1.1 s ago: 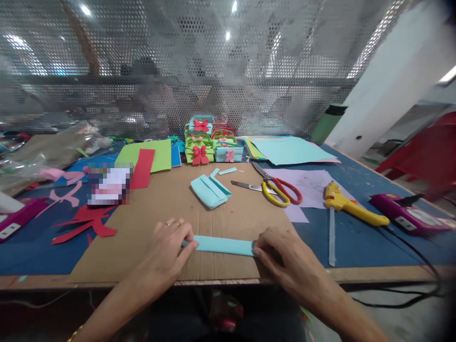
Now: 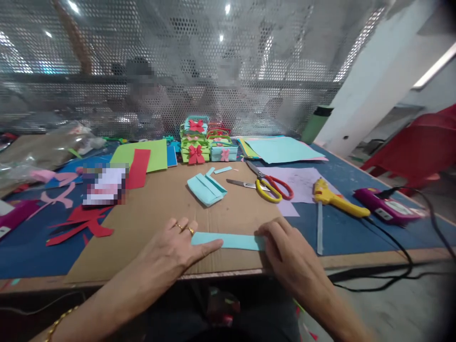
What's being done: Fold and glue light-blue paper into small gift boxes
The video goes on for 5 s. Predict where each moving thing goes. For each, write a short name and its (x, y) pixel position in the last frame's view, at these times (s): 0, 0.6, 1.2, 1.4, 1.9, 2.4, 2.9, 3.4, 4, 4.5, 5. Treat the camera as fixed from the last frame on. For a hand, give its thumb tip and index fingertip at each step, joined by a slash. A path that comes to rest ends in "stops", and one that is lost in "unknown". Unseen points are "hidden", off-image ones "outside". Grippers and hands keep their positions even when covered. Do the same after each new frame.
light-blue paper strip: (225, 241) (228, 241) (223, 240) (224, 239) (206, 238) (221, 237) (218, 234) (218, 233) (216, 232) (222, 234) (225, 235)
left hand: (190, 240)/(223, 240) (184, 241)/(219, 241) (189, 239)/(222, 238) (182, 245)/(210, 236) (163, 247)/(174, 241) (198, 239)/(205, 237) (198, 227)/(199, 238) (197, 226)/(198, 230) (175, 221)/(180, 227) (193, 232)/(223, 231) (190, 231)/(221, 231)
right hand: (270, 237)/(260, 236) (230, 286)/(225, 255) (249, 271)/(243, 246) (220, 280)/(219, 244) (231, 259)/(225, 248) (237, 247)/(240, 254) (241, 236)/(240, 246) (241, 227)/(239, 232) (254, 227)/(251, 233) (251, 237)/(240, 229) (251, 273)/(253, 240)

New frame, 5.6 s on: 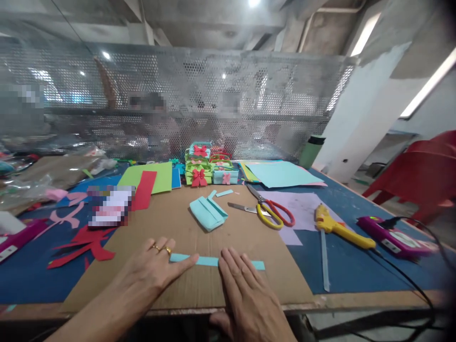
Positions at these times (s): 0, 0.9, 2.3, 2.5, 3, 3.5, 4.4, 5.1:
light-blue paper strip: (216, 262) (217, 263) (234, 288) (275, 287) (243, 240) (231, 245) stops
yellow hot glue gun: (338, 227) (338, 227) (338, 227) (338, 227) (336, 229) (321, 233) (285, 242) (278, 242)
left hand: (169, 256)/(199, 254) (216, 311)/(202, 265) (252, 293)/(262, 281) (260, 282)/(263, 286) (241, 238)/(246, 241) (223, 241)/(228, 247) stops
right hand: (212, 309)/(219, 262) (209, 308)/(219, 262) (297, 310)/(283, 306) (320, 285)/(308, 282) (342, 235)/(338, 225) unknown

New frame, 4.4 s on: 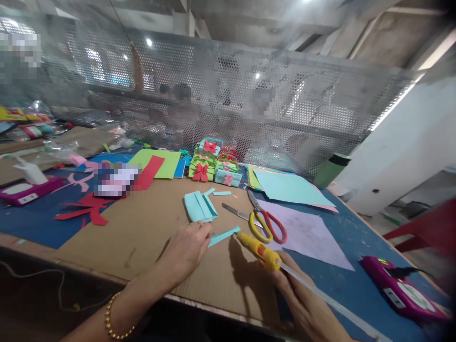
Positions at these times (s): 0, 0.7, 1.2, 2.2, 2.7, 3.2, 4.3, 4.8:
light-blue paper strip: (212, 241) (212, 241) (212, 241) (210, 243) (209, 243) (209, 243) (201, 245) (198, 245)
yellow hot glue gun: (266, 255) (259, 253) (259, 250) (259, 250) (254, 249) (247, 254) (227, 264) (219, 267)
left hand: (206, 239)/(207, 243) (205, 239)/(207, 244) (205, 239)/(207, 243) (185, 247)/(188, 251) (180, 246)/(183, 254) (180, 247)/(182, 254) (161, 255)/(168, 260) (157, 257)/(161, 265)
right hand: (272, 269)/(261, 262) (263, 261)/(256, 263) (263, 261)/(259, 266) (262, 260)/(259, 268) (257, 263)/(253, 271) (248, 268)/(246, 279) (229, 282)/(223, 278) (220, 285)/(215, 278)

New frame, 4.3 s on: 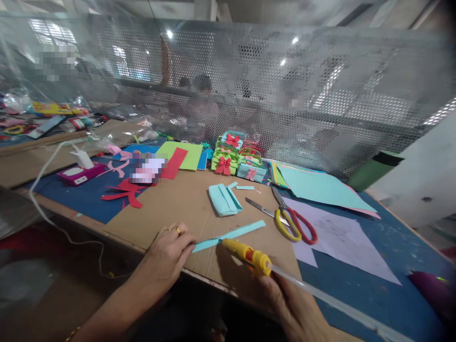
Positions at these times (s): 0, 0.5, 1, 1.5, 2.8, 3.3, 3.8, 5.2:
light-blue paper strip: (228, 237) (226, 236) (225, 234) (226, 235) (228, 230) (229, 231) (236, 228) (235, 234)
yellow hot glue gun: (255, 258) (247, 260) (232, 267) (229, 269) hidden hidden (385, 291) (385, 291)
left hand: (191, 242)/(196, 247) (187, 243)/(191, 251) (185, 242)/(191, 250) (185, 243)/(192, 251) (186, 249)/(197, 250) (198, 250)/(197, 260) (203, 248)/(198, 258) (208, 242)/(220, 241)
right hand: (260, 276)/(251, 271) (251, 278)/(243, 270) (240, 284)/(231, 280) (237, 284)/(227, 279) unknown

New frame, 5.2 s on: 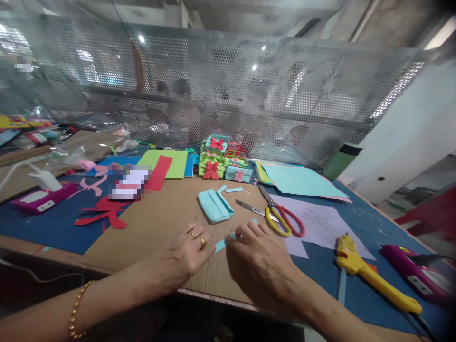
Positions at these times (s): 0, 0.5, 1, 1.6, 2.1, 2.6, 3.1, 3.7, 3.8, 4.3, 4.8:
light-blue paper strip: (229, 239) (239, 238) (243, 235) (245, 234) (252, 230) (243, 234) (234, 238) (226, 245) (232, 243) (228, 245) (223, 240)
left hand: (204, 253)/(215, 250) (218, 248)/(228, 247) (226, 246)/(235, 248) (231, 243)/(237, 247) (240, 240)/(245, 242) (243, 240)/(243, 243) (219, 250)/(219, 252) (186, 267)/(203, 260) (191, 269)/(210, 257) (189, 263)/(207, 258) (209, 198)/(212, 195)
right hand: (234, 249)/(232, 247) (253, 238)/(240, 238) (253, 240)/(245, 244) (260, 236)/(259, 242) (263, 238)/(259, 243) (258, 238)/(258, 246) (256, 242)/(254, 248) (259, 243)/(255, 247) (259, 243)/(256, 248) (257, 243)/(253, 247) (268, 241)/(252, 221)

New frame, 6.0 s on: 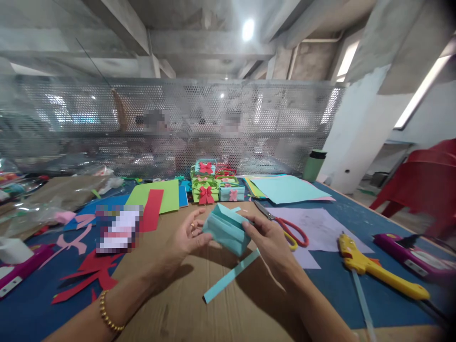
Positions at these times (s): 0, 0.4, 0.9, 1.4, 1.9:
light-blue paper strip: (234, 273) (234, 273) (233, 290) (235, 273) (255, 270)
folded light-blue paper box: (228, 229) (212, 226) (186, 249) (159, 217) (195, 265)
left hand: (213, 233)/(209, 212) (212, 224)/(212, 222) (192, 235)/(197, 223) (166, 208)/(168, 199) (203, 250)/(211, 239)
right hand: (241, 221)/(235, 220) (249, 231)/(243, 230) (237, 286)/(235, 292) (248, 306)/(234, 298) (267, 280)/(268, 289)

